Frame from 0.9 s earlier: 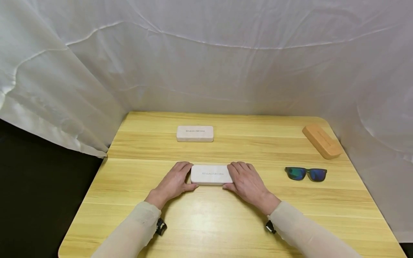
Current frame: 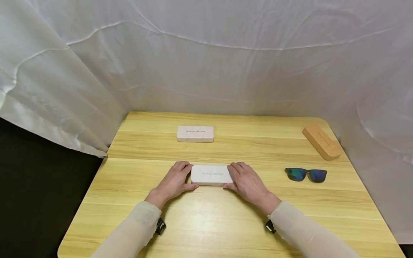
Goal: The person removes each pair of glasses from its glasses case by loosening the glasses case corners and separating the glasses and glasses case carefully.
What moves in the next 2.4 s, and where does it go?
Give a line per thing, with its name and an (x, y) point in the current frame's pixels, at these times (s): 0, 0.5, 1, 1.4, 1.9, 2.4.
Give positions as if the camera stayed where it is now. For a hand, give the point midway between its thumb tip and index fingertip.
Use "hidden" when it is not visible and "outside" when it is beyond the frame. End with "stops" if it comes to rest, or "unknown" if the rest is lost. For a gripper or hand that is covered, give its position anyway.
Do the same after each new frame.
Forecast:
right hand: (227, 176) (227, 176) (227, 173) (228, 169) (229, 162) (230, 160)

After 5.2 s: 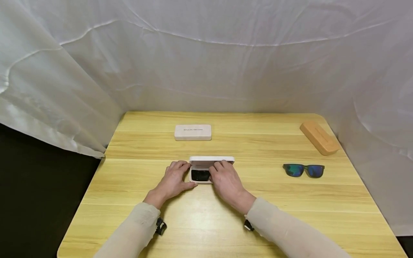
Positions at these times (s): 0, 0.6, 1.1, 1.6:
black sunglasses with dark lenses: (210, 175) (212, 175) (219, 176) (248, 175)
right hand: (213, 173) (214, 175) (223, 176) (252, 176)

